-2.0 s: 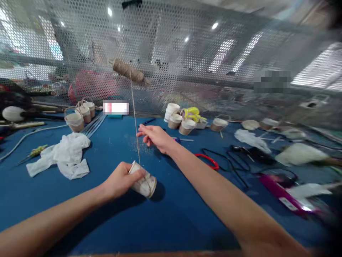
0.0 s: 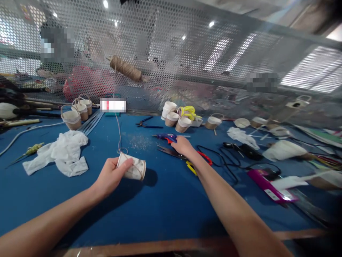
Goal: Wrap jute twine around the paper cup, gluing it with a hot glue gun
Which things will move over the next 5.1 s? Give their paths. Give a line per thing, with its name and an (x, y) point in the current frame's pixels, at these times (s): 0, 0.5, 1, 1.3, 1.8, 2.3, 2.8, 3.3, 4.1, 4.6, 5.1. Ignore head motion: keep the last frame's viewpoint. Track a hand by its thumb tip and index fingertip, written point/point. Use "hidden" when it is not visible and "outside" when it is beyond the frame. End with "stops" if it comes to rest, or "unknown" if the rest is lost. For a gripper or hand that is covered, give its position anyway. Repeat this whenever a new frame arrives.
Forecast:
blue hot glue gun: (170, 138) (169, 151) (165, 166) (166, 167) (165, 169) (165, 172) (165, 171) (166, 168) (167, 166) (166, 166) (166, 171)
left hand: (135, 159)/(137, 168) (130, 154)/(131, 163) stops
right hand: (169, 140)/(171, 137) (163, 161)/(160, 160) (169, 177)/(159, 177) (166, 177)/(162, 180) (163, 172)/(162, 180) (164, 176)/(167, 182) (165, 173)/(163, 182) (173, 175)/(163, 178) (175, 173)/(164, 176) (176, 173)/(162, 177) (169, 176)/(164, 184)

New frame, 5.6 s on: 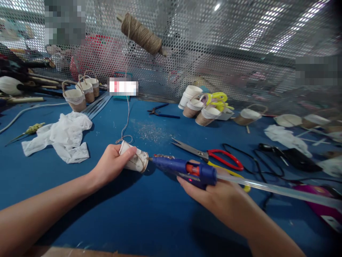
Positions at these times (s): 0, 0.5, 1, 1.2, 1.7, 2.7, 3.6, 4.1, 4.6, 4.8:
blue hot glue gun: (187, 171) (183, 163) (186, 176) (185, 179) (185, 178) (192, 169) (191, 175) (189, 177) (207, 129) (192, 124)
left hand: (139, 148)/(140, 158) (139, 149)/(139, 161) (138, 147)/(138, 157) (138, 147)/(139, 158) (138, 147)/(139, 157) (140, 155)/(144, 165) (137, 147)/(139, 158) (136, 145)/(135, 158) (136, 147)/(140, 155) (135, 146)/(140, 154)
right hand: (195, 177)/(179, 181) (185, 171)/(176, 174) (193, 183)/(179, 188) (189, 182)/(179, 190) (193, 181)/(179, 188) (196, 174)/(181, 176) (199, 184)/(178, 179) (202, 186)/(178, 185) (197, 131)/(196, 141) (189, 126)/(189, 131)

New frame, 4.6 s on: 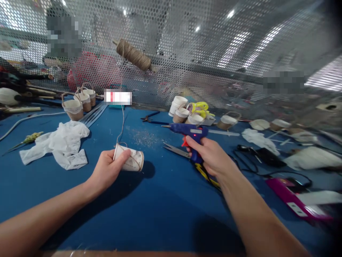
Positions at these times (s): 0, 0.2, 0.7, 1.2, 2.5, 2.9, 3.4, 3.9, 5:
white paper cup: (129, 158) (128, 158) (136, 168) (141, 179) (137, 171) (137, 171) (135, 168) (133, 167) (130, 159)
blue hot glue gun: (190, 133) (180, 129) (178, 139) stops
jute twine strand: (121, 133) (120, 133) (120, 138) (133, 144) (155, 145) (152, 146) (150, 145) (148, 147) (140, 148)
left hand: (132, 150)/(135, 158) (131, 150)/(136, 157) (138, 164)/(140, 176) (145, 176)/(140, 191) (142, 170)/(144, 174) (141, 171)/(142, 179) (138, 167)/(140, 173) (137, 161)/(139, 164) (134, 156)/(137, 158)
right hand: (183, 135)/(183, 144) (178, 131)/(178, 136) (148, 136)/(145, 153) (136, 158)/(133, 159) (152, 146)/(153, 147) (147, 152)/(148, 152) (146, 152)/(147, 153) (144, 153)/(145, 154) (144, 166)/(146, 168)

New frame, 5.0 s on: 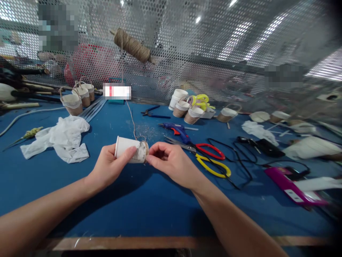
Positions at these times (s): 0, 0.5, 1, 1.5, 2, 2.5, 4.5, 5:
white paper cup: (131, 151) (136, 150) (135, 151) (139, 161) (136, 161) (132, 154) (127, 150) (128, 149)
blue hot glue gun: (178, 131) (178, 131) (178, 131) (178, 131) (178, 131) (176, 128) hidden (176, 159)
jute twine strand: (141, 140) (140, 135) (139, 134) (134, 136) (126, 135) (122, 129) stops
left hand: (135, 148)/(139, 150) (139, 158)/(143, 160) (142, 144)/(144, 147) (146, 162)/(147, 167) (144, 154)/(143, 162) (138, 149)/(139, 157) (132, 141)/(133, 149) (134, 141)/(135, 149)
right hand: (146, 157)/(148, 159) (152, 144)/(153, 149) (151, 155)/(151, 156) (157, 147)/(144, 152) (162, 138)/(151, 140) (176, 125)/(176, 124) unknown

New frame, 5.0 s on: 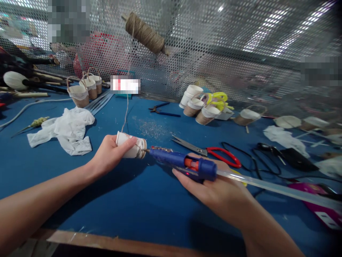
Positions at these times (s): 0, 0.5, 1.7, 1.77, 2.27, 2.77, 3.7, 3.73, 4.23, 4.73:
blue hot glue gun: (185, 163) hidden (190, 159) (190, 159) (193, 160) (192, 162) (189, 168) (190, 167) (192, 164) (193, 160)
left hand: (139, 138)/(139, 147) (139, 140)/(139, 149) (139, 146)/(139, 156) (140, 147)/(139, 157) (139, 148)/(140, 155) (140, 145)/(141, 153) (138, 138)/(139, 148) (138, 139)/(139, 148) (140, 144)/(143, 151) (142, 151)/(144, 159)

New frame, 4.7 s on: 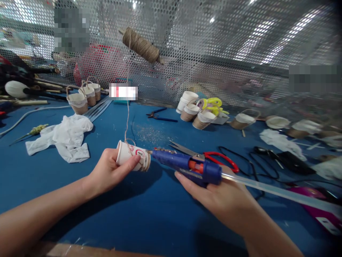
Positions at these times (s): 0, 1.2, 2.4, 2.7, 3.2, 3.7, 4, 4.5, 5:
white paper cup: (134, 157) (134, 157) (131, 153) (130, 152) (132, 156) (139, 167) (142, 174) (144, 181) (145, 185)
blue hot glue gun: (189, 166) (189, 165) (186, 173) (194, 158) (189, 127) (191, 136) (191, 136) (191, 136) hidden
jute twine strand: (126, 131) (126, 131) (123, 129) (124, 128) (124, 129) (129, 138) (129, 141) (144, 142) (167, 140)
left hand: (139, 157)/(141, 165) (138, 159)/(140, 168) (136, 146)/(138, 157) (135, 145)/(137, 155) (137, 151)/(139, 161) (144, 171)/(143, 180) (147, 180)/(136, 192) (150, 186)/(141, 200) (151, 187)/(144, 200)
right hand: (188, 171)/(175, 177) (191, 172)/(176, 177) (192, 177)/(177, 184) (181, 169)/(181, 172) (186, 130)/(186, 132) (150, 133)/(147, 152) (134, 139)/(133, 150) (156, 139)/(151, 134) (168, 124)/(167, 136)

